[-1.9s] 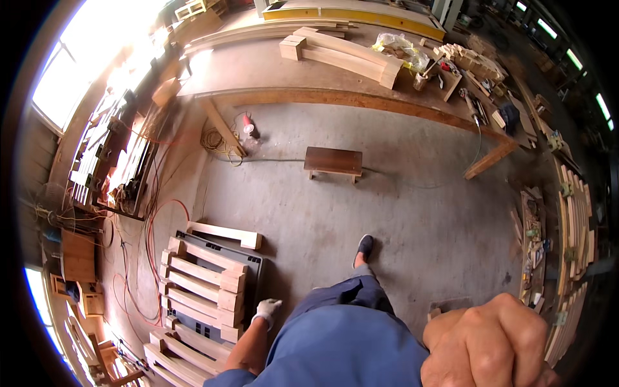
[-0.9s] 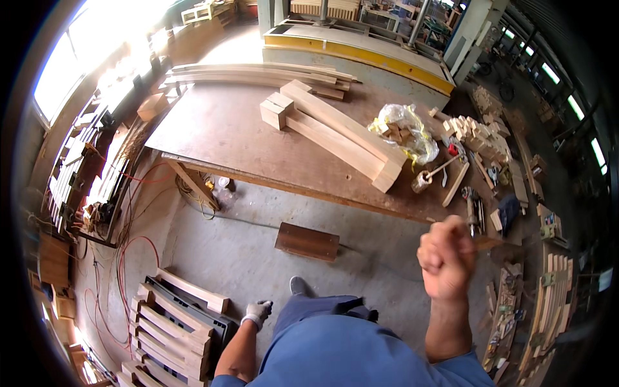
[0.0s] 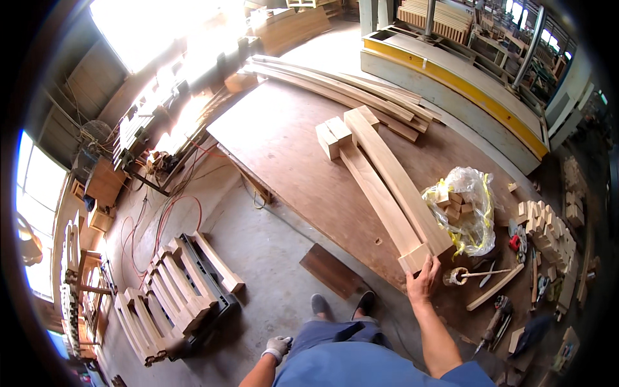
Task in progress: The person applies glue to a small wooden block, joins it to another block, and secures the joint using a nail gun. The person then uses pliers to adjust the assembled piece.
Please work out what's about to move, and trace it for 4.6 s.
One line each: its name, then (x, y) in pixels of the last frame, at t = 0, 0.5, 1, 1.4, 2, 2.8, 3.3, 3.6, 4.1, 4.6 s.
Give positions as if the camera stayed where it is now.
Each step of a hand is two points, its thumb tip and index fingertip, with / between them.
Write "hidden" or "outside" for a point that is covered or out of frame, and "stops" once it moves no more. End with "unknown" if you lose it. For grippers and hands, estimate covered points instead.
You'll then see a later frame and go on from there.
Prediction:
long wooden leg with thick block ends: (372, 192) (359, 199) (350, 263) (352, 302) (323, 273) (326, 270) (329, 272) (337, 268) (342, 265) (337, 263)
long flat wooden stick: (496, 287) (496, 287) (496, 287) (496, 287) (496, 287) (496, 287) (500, 293) (512, 320) (406, 314) (370, 303)
left hand: (290, 337)/(291, 341) (331, 294)/(328, 292) (359, 264)/(362, 269) (343, 286)/(355, 295) (299, 270)/(311, 273) (314, 256)/(313, 248) (314, 256)/(316, 250) (328, 251)/(329, 243) (335, 246)/(334, 242) (324, 252)/(319, 244)
right hand: (407, 274)/(430, 253) (371, 284)/(396, 265) (407, 354)/(425, 322) (397, 345)/(416, 295) (325, 289)/(327, 252) (467, 301)/(470, 304) (489, 296)/(489, 298) (490, 328)/(495, 324) (415, 308)/(409, 311) (365, 286)/(366, 268)

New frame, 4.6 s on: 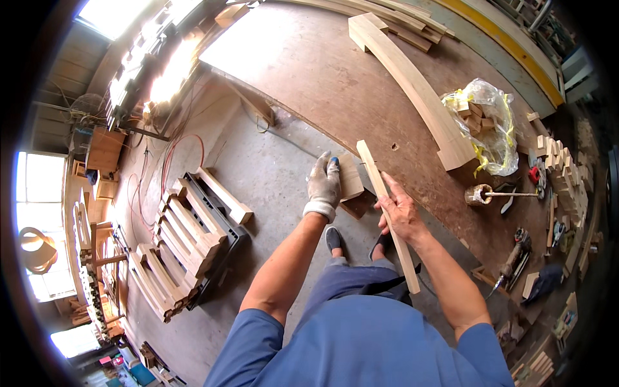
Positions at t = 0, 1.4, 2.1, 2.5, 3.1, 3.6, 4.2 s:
long flat wooden stick: (390, 215) (403, 251) (398, 226) (388, 210) (384, 203) (401, 239) (489, 274)
left hand: (334, 160)/(327, 154) (334, 157)/(334, 157) (330, 172)/(338, 169) (329, 162)/(319, 159) (333, 162)/(331, 165) (332, 164)/(331, 169) (327, 159)/(325, 160)
right hand: (382, 196)/(382, 176) (400, 243)/(398, 222) (392, 204)/(387, 188) (381, 189)/(376, 172) (377, 185)/(373, 166) (398, 227)/(396, 209) (487, 255)/(491, 257)

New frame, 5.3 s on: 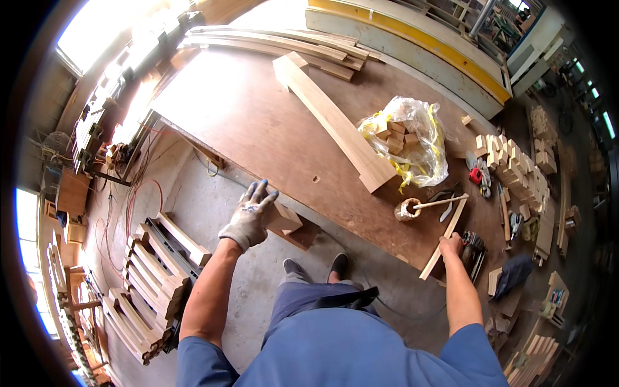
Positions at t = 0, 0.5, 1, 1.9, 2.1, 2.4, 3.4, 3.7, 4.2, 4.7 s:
long wooden leg with thick block ends: (281, 219) (270, 211) (267, 213) (274, 213) stops
small wooden block: hidden hidden (403, 132) (422, 128) (392, 162) (345, 234) (388, 225) (392, 222) (383, 217) (387, 217)
thin glue applicator stick: (440, 201) (440, 201) (440, 201) (440, 201) (440, 201) (440, 201) (440, 200) (446, 205) (447, 206) (456, 207)
left hand: (261, 226)/(277, 194) (275, 232)/(252, 192) (282, 233)/(243, 207) (290, 253)/(268, 245) (319, 258)/(309, 246) (347, 244)/(347, 228) (386, 222)/(383, 217) (387, 217)/(388, 217) (369, 210)/(382, 215) (373, 207)/(388, 212)
right hand: (442, 239)/(448, 237) (438, 208)/(445, 202) (397, 138)/(414, 141) (428, 128)/(432, 127) (404, 164)/(401, 160) (355, 242)/(357, 232) (435, 200)/(432, 199) (442, 202)/(438, 203) (437, 209)/(434, 210) (456, 211)/(448, 213)

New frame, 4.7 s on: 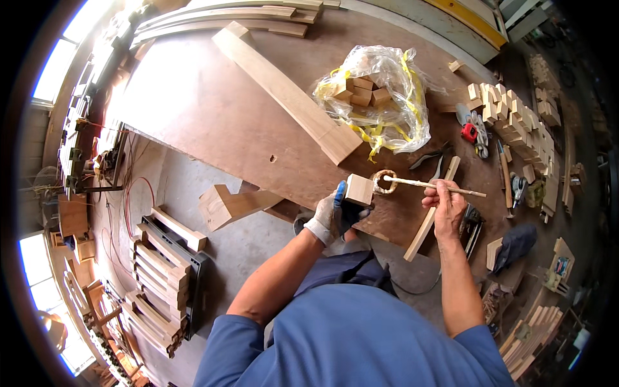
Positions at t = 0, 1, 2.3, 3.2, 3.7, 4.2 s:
thin glue applicator stick: (435, 186) (421, 193) (421, 207) (407, 221) stops
right hand: (441, 182)/(432, 183) (433, 189)/(422, 189) (423, 206)/(416, 201) (410, 220)/(404, 213) stops

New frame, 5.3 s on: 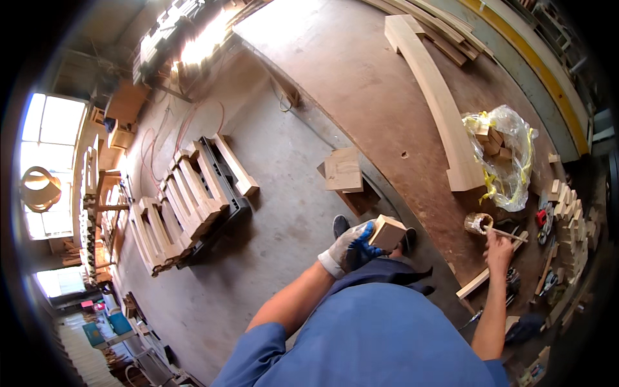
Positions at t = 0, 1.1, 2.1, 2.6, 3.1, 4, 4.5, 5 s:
long wooden leg with thick block ends: (344, 170) (343, 179) (347, 179) (347, 179) (347, 179) (347, 179) (348, 181) (361, 196)
small wooden block: (387, 233) (329, 232) (325, 227) (316, 181) (334, 177) (319, 175) (329, 176) (344, 192)
left hand: (369, 223)/(389, 223) (308, 227)/(332, 219) (307, 228)/(330, 214) (317, 199)/(317, 163) (331, 190)/(341, 160) (313, 189)/(319, 160) (324, 188)/(336, 159) (333, 204)/(353, 178)
right hand: (488, 231)/(488, 236) (358, 197)/(338, 156) (382, 224)/(388, 180) (425, 236)/(439, 208) (420, 238)/(436, 208) (353, 210)/(374, 158) (339, 198)/(355, 165) (355, 212)/(372, 181)

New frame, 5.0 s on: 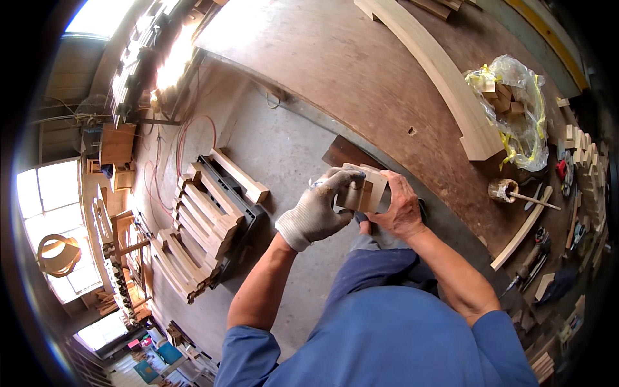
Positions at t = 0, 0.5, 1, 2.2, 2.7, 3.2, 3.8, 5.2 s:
long wooden leg with thick block ends: (373, 189) (375, 189) (377, 188) hidden (378, 188) (377, 188) (386, 182) (383, 181)
small wooden block: (354, 193) (363, 194) (369, 193) (369, 193) (370, 194) (369, 194) (365, 190) (368, 195)
pneumatic nail gun: (532, 256) (532, 256) (532, 256) (532, 256) (532, 256) (532, 256) (532, 256) (446, 238)
left hand: (346, 208)/(360, 175) (352, 207)/(371, 179) stops

